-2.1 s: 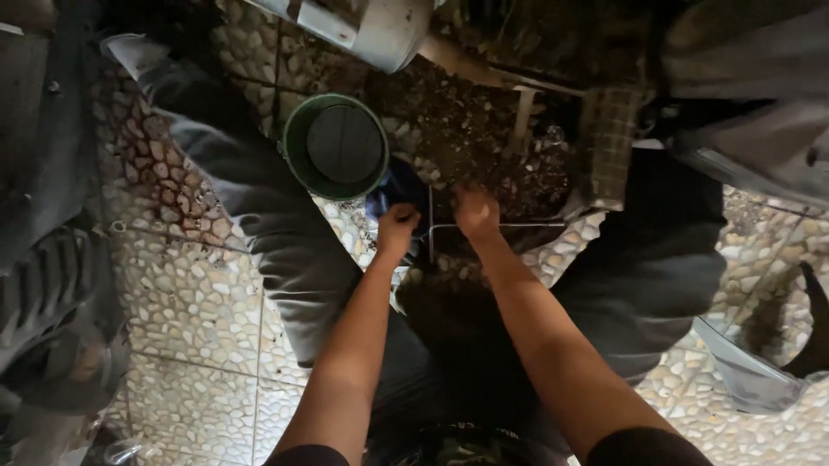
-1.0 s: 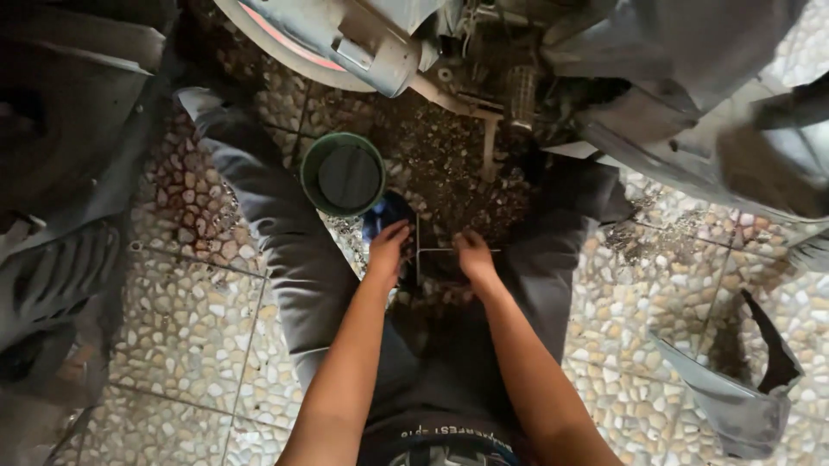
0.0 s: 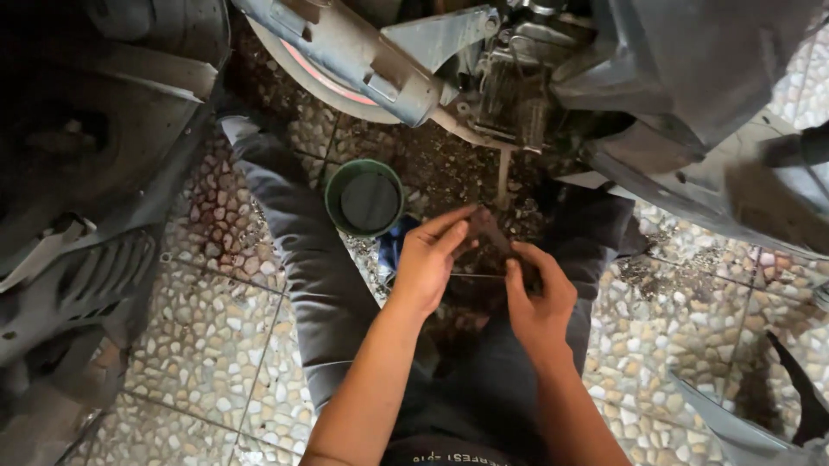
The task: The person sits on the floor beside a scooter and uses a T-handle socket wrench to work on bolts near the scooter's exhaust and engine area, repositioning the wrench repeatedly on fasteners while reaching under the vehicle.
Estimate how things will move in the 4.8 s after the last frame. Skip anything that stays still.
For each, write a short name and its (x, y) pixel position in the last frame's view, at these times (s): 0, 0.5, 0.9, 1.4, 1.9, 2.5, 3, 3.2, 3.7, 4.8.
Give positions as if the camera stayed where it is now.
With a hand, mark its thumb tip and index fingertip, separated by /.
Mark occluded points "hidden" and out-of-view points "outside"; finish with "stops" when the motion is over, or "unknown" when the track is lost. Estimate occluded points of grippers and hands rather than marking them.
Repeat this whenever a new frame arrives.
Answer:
flat dark metal piece: (494, 234) (497, 243) (500, 241) (500, 251) (488, 256) (486, 258) (481, 260) (482, 260) (526, 232) hidden
left hand: (463, 226)/(472, 209) (464, 230)/(478, 211) (474, 232)/(479, 211) (473, 240)/(478, 222) (463, 240)/(472, 220) (457, 248)/(467, 232) (453, 247)/(469, 228) (451, 247)/(468, 226) (422, 226)/(429, 212) (413, 235)/(419, 226)
right hand: (512, 260)/(520, 247) (510, 262)/(517, 245) (516, 262)/(521, 247) (516, 272)/(521, 256) (504, 277)/(510, 261) (502, 276)/(505, 262) (491, 283)/(495, 265) (493, 282)/(498, 264) (525, 258)/(533, 243) (461, 280)/(463, 272)

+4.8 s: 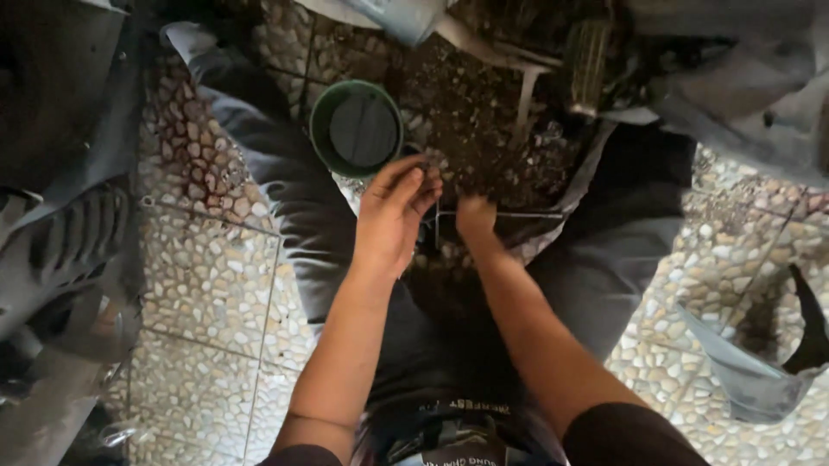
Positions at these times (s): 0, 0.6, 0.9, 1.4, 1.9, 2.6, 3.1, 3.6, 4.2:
T-handle socket wrench: (505, 215) (506, 220) (499, 255) (513, 247) (597, 261) outside outside outside outside
small bolt: hidden hidden hidden hidden hidden (362, 3) outside outside hidden
left hand: (414, 175)/(421, 161) (412, 167)/(419, 155) (425, 182)/(435, 165) (451, 231)/(461, 208) (391, 52)/(402, 24) outside outside outside outside
right hand: (464, 202)/(466, 193) (466, 211)/(468, 211) (470, 190)/(476, 186) (468, 168)/(471, 166) (518, 111)/(532, 116) (504, 116)/(535, 126) (592, 154)/(627, 171) (586, 201)/(614, 181) (586, 87)/(613, 118)

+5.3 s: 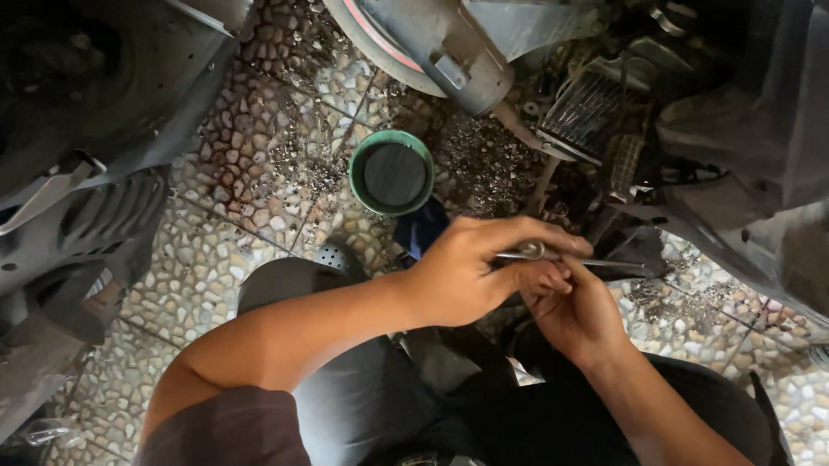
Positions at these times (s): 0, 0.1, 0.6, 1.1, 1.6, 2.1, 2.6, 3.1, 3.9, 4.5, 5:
T-handle socket wrench: (544, 256) (546, 262) (503, 271) (502, 273) (499, 261) (497, 263) (497, 260) stops
small bolt: (532, 249) (537, 255) (547, 285) (550, 293) (551, 278) (549, 280) (548, 279) (548, 279) (543, 281) (541, 281) hidden
left hand: (555, 272)/(568, 249) (559, 278)/(576, 262) (561, 311)/(554, 290) (549, 312)/(545, 289) (545, 294)/(538, 272) (540, 300)/(536, 280) (541, 298)/(537, 275) (540, 297)/(537, 277) stops
right hand: (564, 249)/(566, 261) (557, 253)/(564, 260) (550, 271)/(541, 276) (581, 330)/(598, 295) (572, 292)/(576, 273) (565, 287)/(567, 274) (575, 286)/(568, 275) (568, 286)/(563, 275) (559, 290)/(556, 276) (556, 291)/(555, 278) (554, 293)/(550, 279)

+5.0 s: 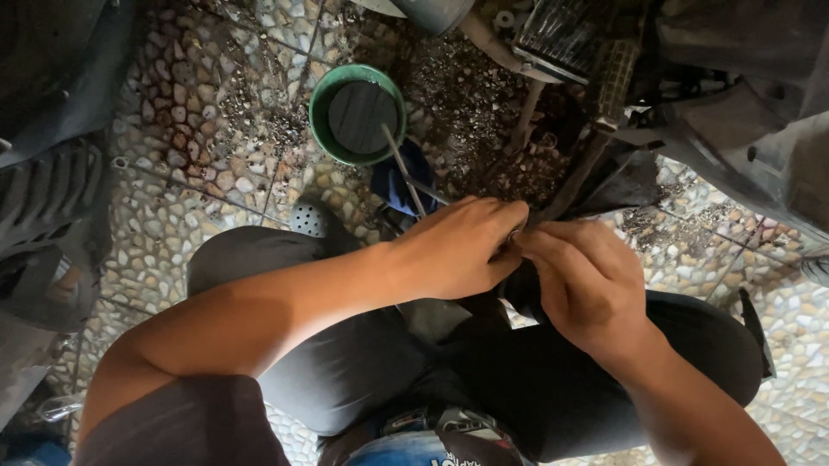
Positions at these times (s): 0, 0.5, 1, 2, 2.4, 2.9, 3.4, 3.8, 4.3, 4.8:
T-handle socket wrench: (466, 214) (464, 214) (458, 208) (431, 206) (435, 146) (428, 135) (421, 145) (456, 182) (484, 169) (489, 163)
left hand: (516, 256)/(511, 230) (515, 256)/(507, 233) (510, 250)/(506, 228) (507, 224)/(487, 216) (478, 121)/(451, 134) (470, 113)/(446, 136) (456, 35)/(450, 72) (483, 78)/(488, 84) (504, 77)/(509, 59) (519, 77)/(524, 62)
right hand: (535, 248)/(527, 234) (532, 247)/(526, 232) (548, 238)/(547, 228) (590, 215)/(589, 222) (491, 159)/(499, 152) (477, 177)/(486, 171) (436, 178)/(396, 195) (455, 291)/(422, 245) (481, 236)/(466, 212) (480, 231)/(467, 206)

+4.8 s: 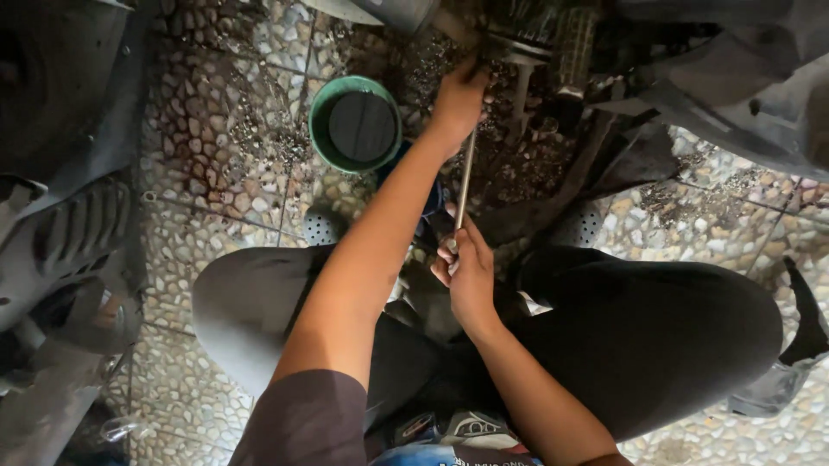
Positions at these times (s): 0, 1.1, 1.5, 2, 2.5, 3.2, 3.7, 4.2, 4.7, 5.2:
T-handle socket wrench: (468, 162) (449, 166) (434, 159) (442, 147) (452, 148) (445, 156) (444, 143) (433, 141) (445, 151) (434, 141)
left hand: (487, 74)/(492, 59) (451, 220)/(441, 218) (443, 218)/(432, 211) (444, 216)/(422, 201) (449, 251)/(484, 222) (397, 228)/(381, 209) (435, 246)/(409, 187) (393, 212)/(374, 213) (457, 265)/(459, 254) (461, 275)/(474, 230)
right hand: (462, 228)/(448, 206) (444, 206)/(431, 199) (469, 80)/(452, 88) (471, 64)/(469, 64) (470, 58)/(470, 60) (467, 64)/(462, 66) (461, 48)/(457, 53) (472, 54)/(457, 54) (470, 58)/(464, 70) (475, 56)/(478, 72)

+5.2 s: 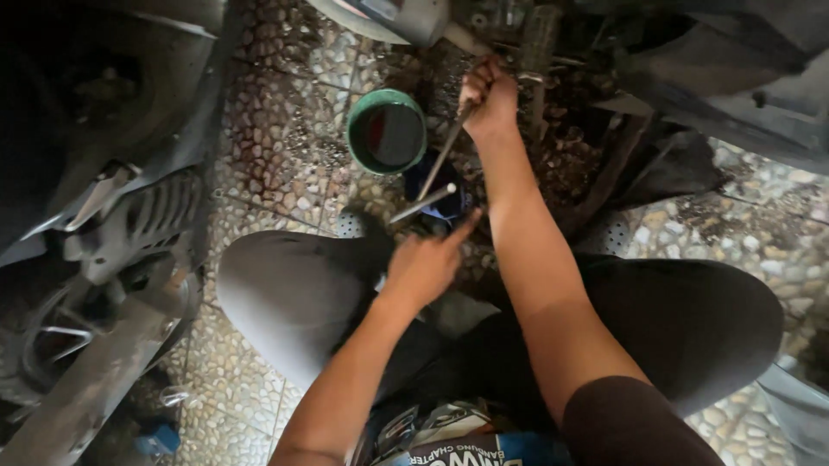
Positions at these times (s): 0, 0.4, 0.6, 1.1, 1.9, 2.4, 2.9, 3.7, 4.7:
left hand: (457, 255)/(473, 214) (380, 206)/(365, 152) (421, 247)/(419, 244) (373, 209)/(361, 188) (425, 199)/(449, 207) (405, 208)/(383, 174) (444, 248)/(453, 215) (445, 247)/(449, 233) (410, 237)/(408, 194)
right hand: (494, 56)/(494, 70) (491, 57)/(489, 64) (485, 50)/(481, 58) (486, 52)/(480, 55) (480, 54)/(471, 60) (481, 58)/(472, 76) (475, 52)/(474, 69) (468, 62)/(469, 73) (490, 55)/(487, 59)

